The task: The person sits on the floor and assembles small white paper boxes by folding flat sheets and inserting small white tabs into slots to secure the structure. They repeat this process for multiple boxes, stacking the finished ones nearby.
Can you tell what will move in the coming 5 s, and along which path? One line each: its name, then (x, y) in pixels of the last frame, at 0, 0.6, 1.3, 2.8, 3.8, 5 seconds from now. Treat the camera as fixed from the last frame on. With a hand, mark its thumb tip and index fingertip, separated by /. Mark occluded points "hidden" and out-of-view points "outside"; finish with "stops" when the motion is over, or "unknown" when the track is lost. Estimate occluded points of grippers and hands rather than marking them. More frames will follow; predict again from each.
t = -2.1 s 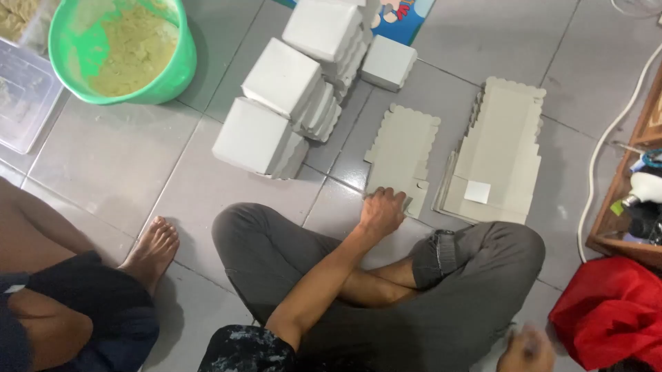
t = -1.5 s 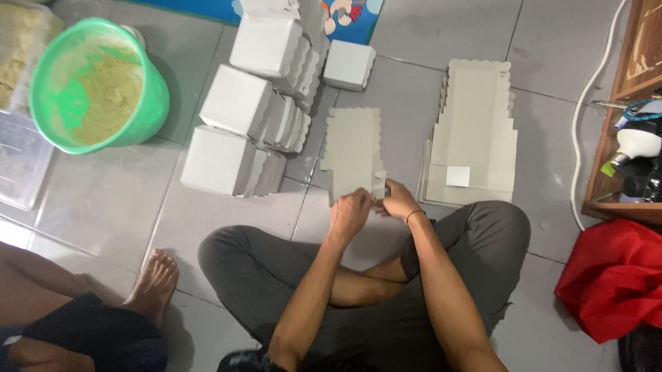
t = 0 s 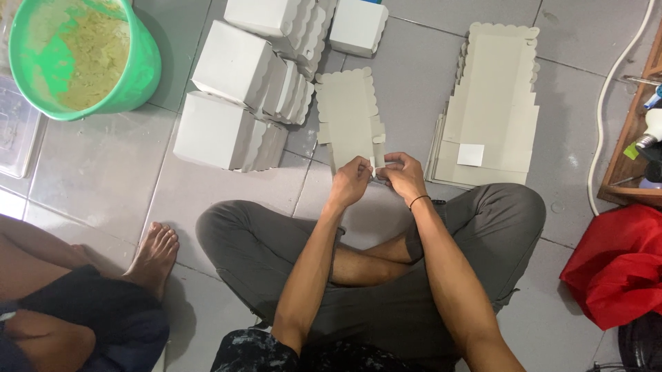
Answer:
scalloped white paper box sheet: (351, 121) (350, 121) (349, 120) (348, 122) (369, 124) (376, 154)
left hand: (370, 170)/(371, 170) (368, 169)/(371, 170) (370, 166)/(371, 166) (369, 169)/(375, 165) (376, 157)/(375, 147) (348, 185)/(354, 147)
right hand: (379, 173)/(384, 160) (377, 172)/(384, 161) (375, 168)/(383, 159) (383, 168)/(386, 161) (399, 169)/(400, 160) (404, 184)/(398, 144)

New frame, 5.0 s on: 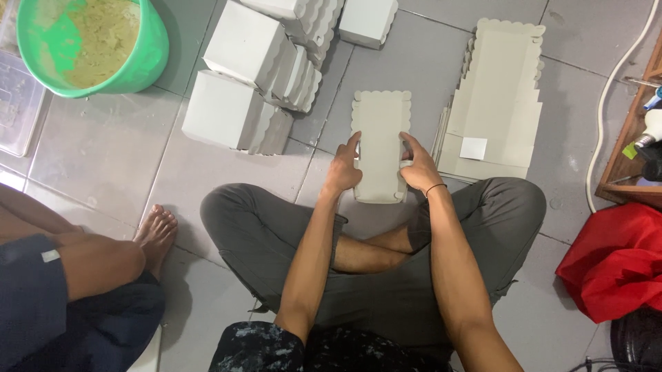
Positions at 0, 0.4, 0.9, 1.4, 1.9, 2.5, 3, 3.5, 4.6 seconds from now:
scalloped white paper box sheet: (381, 145) (383, 140) (409, 141) (405, 138) (397, 132) (395, 133) (395, 134) (395, 132) (367, 134)
left hand: (351, 174)/(358, 137) (352, 169)/(364, 138) (377, 160)/(387, 140) (374, 161)/(368, 159) (375, 145)/(371, 148) (374, 147)/(371, 150) (374, 146)/(371, 149) (374, 146)/(370, 149) (343, 147)/(343, 156)
right hand: (407, 175)/(402, 135) (408, 162)/(408, 136) (378, 153)/(384, 144) (387, 153)/(390, 143) (376, 154)/(381, 147) (376, 156)/(379, 148) (374, 156)/(376, 147) (377, 154)/(373, 147) (395, 137)/(394, 131)

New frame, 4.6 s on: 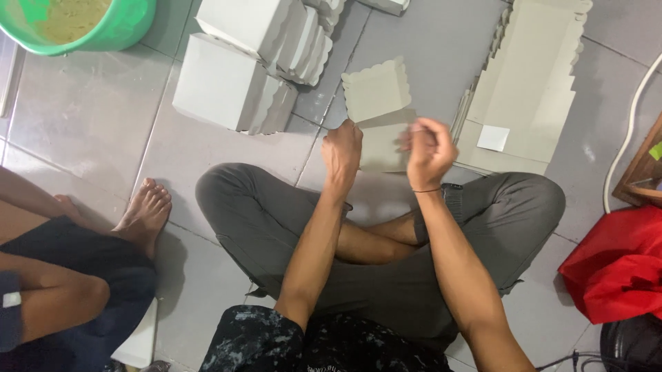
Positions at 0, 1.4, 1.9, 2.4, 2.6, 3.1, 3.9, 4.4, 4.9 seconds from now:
scalloped white paper box sheet: (380, 116) (366, 122) (365, 122) (369, 117) (370, 116) (374, 115) stops
left hand: (353, 129)/(352, 139) (383, 137)/(377, 137) (381, 144)/(381, 142) (384, 144)/(384, 138) (386, 144)/(384, 140) (386, 144)/(385, 140) (388, 140)/(389, 140) stops
right hand: (414, 126)/(414, 119) (399, 141)/(405, 125) (387, 144)/(392, 131) (392, 140)/(398, 129) (392, 139)/(400, 130) stops

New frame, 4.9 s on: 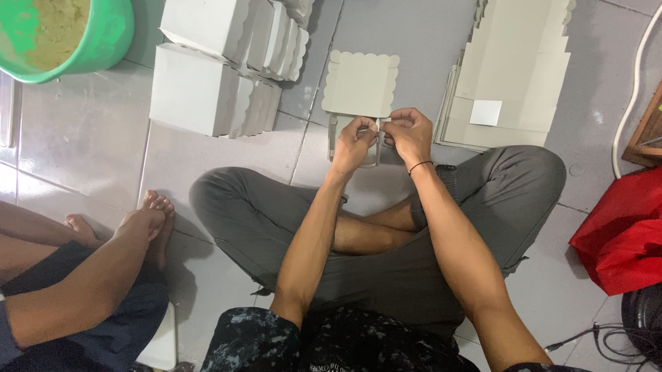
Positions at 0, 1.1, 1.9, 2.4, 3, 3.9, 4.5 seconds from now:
scalloped white paper box sheet: (359, 106) (358, 109) (364, 105) (367, 109) (368, 133) (373, 147) (377, 147)
left hand: (375, 128)/(378, 128) (369, 126)/(371, 127) (376, 129)/(388, 122) (339, 103)/(325, 93) (367, 114)/(348, 93) (369, 116)/(367, 107) (373, 115)/(372, 109)
right hand: (381, 126)/(390, 117) (384, 125)/(381, 121) (385, 116)/(387, 114) (398, 104)/(401, 97) (386, 106)/(387, 104) (384, 108)/(379, 108) (384, 107)/(383, 108)

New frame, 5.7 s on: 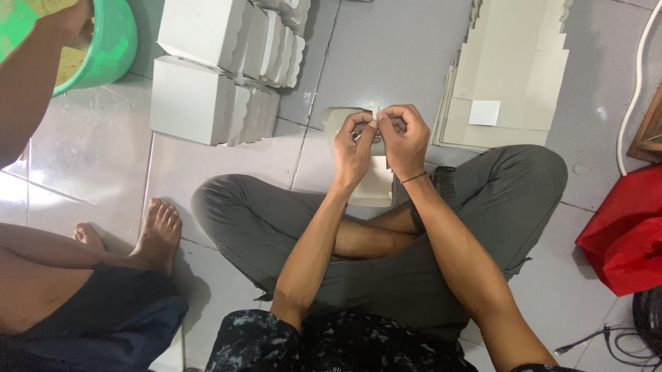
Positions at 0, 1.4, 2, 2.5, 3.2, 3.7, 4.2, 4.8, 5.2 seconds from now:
right hand: (383, 114)/(382, 114) (375, 118)/(376, 116) (375, 120)/(376, 119) (374, 120)/(375, 118) (377, 120)/(380, 114) (377, 119)/(381, 113) (370, 123)/(376, 116) (377, 119)/(377, 115) (370, 132)/(370, 109)

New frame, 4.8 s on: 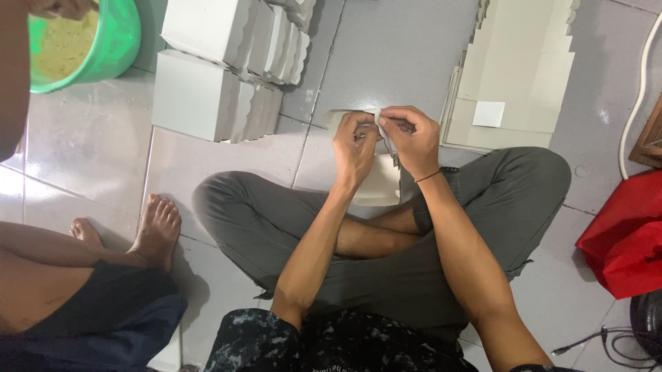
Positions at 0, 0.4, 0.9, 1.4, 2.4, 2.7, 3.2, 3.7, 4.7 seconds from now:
scalloped white paper box sheet: (380, 154) (377, 156) (383, 131) (385, 139) (394, 145) (389, 146) stops
left hand: (372, 127)/(373, 119) (367, 117)/(366, 119) (349, 108)/(326, 100) (358, 114)/(360, 97) (372, 119)/(359, 97) (370, 120)/(357, 97) (372, 121)/(360, 95) (372, 119)/(358, 95) (377, 122)/(377, 107)
right hand: (381, 118)/(381, 114) (374, 131)/(374, 108) (400, 114)/(412, 84) (404, 112)/(409, 100) (386, 115)/(383, 117) (385, 116)/(382, 117) (386, 115)/(384, 116) (387, 119)/(384, 116) (380, 121)/(376, 123)

